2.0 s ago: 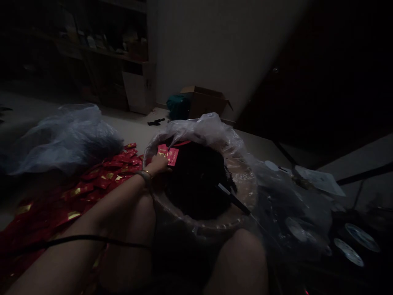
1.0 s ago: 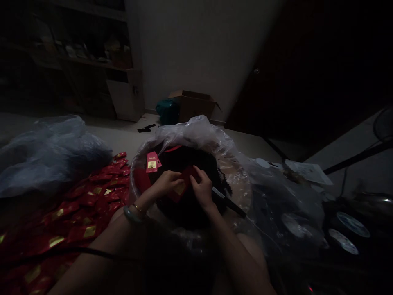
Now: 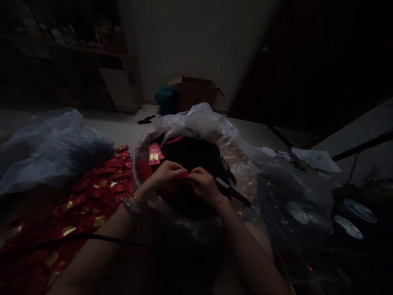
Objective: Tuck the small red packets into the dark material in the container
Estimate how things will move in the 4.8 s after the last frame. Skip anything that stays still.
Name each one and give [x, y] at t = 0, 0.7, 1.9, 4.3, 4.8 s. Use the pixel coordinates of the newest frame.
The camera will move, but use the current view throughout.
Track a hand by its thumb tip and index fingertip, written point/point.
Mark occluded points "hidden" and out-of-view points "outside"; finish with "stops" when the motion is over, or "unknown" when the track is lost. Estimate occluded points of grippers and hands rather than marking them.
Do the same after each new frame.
small red packet with gold label: [183, 178] [184, 179] [190, 176] hidden [173, 180]
left hand: [186, 170]/[184, 176] [186, 171]/[187, 174] [185, 178]/[190, 169] unknown
right hand: [189, 178]/[185, 181] [179, 188]/[179, 184] [193, 168]/[187, 170] unknown

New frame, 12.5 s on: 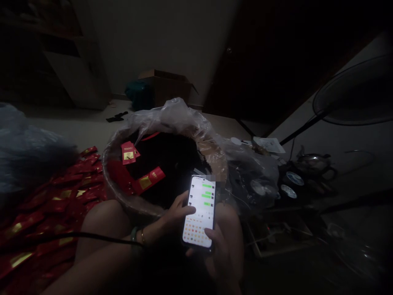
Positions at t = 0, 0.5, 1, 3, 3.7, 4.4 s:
left hand: [197, 211]/[201, 197] [185, 189]/[198, 199] stops
right hand: [202, 227]/[198, 210] [211, 215]/[203, 208] [203, 234]/[191, 228] [200, 232]/[188, 227] stops

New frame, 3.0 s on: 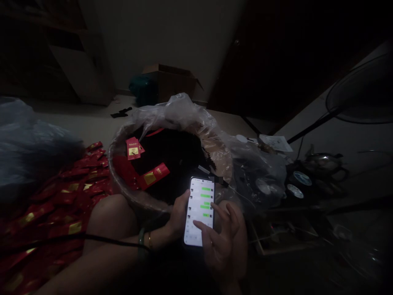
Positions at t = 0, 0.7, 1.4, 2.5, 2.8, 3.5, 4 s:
right hand: [205, 229]/[194, 224] [205, 230]/[194, 225] [205, 230]/[194, 225] [204, 232]/[193, 226] [208, 231]/[195, 226] [207, 240]/[194, 239] [206, 237]/[193, 234]

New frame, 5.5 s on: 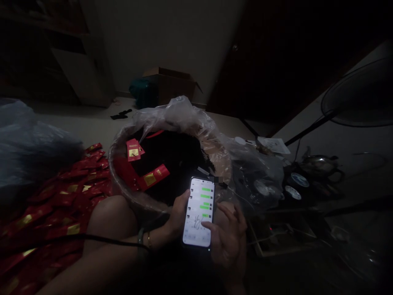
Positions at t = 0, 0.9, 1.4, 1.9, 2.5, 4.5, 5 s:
small red packet with gold label: [154, 177] [154, 177] [154, 177] [154, 177] [154, 177] [167, 185] [149, 176]
left hand: [191, 188]/[202, 199] [190, 188]/[202, 199] [190, 188]/[202, 199] [189, 188]/[202, 199] [190, 188]/[201, 199] [165, 190]/[167, 176] [155, 181]/[150, 169]
right hand: [213, 227]/[202, 224] [208, 234]/[195, 231] [222, 232]/[209, 227] [223, 232]/[212, 226] [223, 233]/[213, 225] [217, 222]/[216, 208] [180, 202]/[183, 180]

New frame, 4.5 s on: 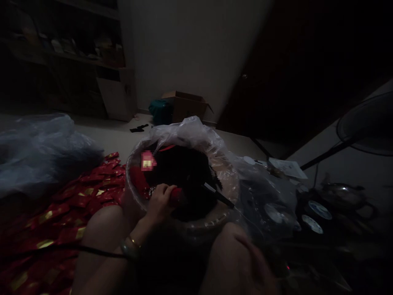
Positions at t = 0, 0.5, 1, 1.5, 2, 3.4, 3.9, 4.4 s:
small red packet with gold label: [176, 196] [160, 185] [156, 184] [159, 188] [163, 190] [168, 188] [178, 189] [169, 184]
left hand: [173, 201]/[176, 187] [164, 191]/[161, 179] [164, 189]/[157, 178] [167, 196]/[160, 185] [170, 198]/[161, 187] [171, 198]/[169, 179] [171, 203]/[170, 202] [170, 196]/[171, 182]
right hand: [221, 238]/[221, 224] [185, 216]/[190, 194] [161, 195]/[165, 178] [167, 207]/[168, 202] [185, 175]/[183, 176] [169, 191]/[168, 192] [182, 176]/[183, 186] [165, 188]/[162, 191]

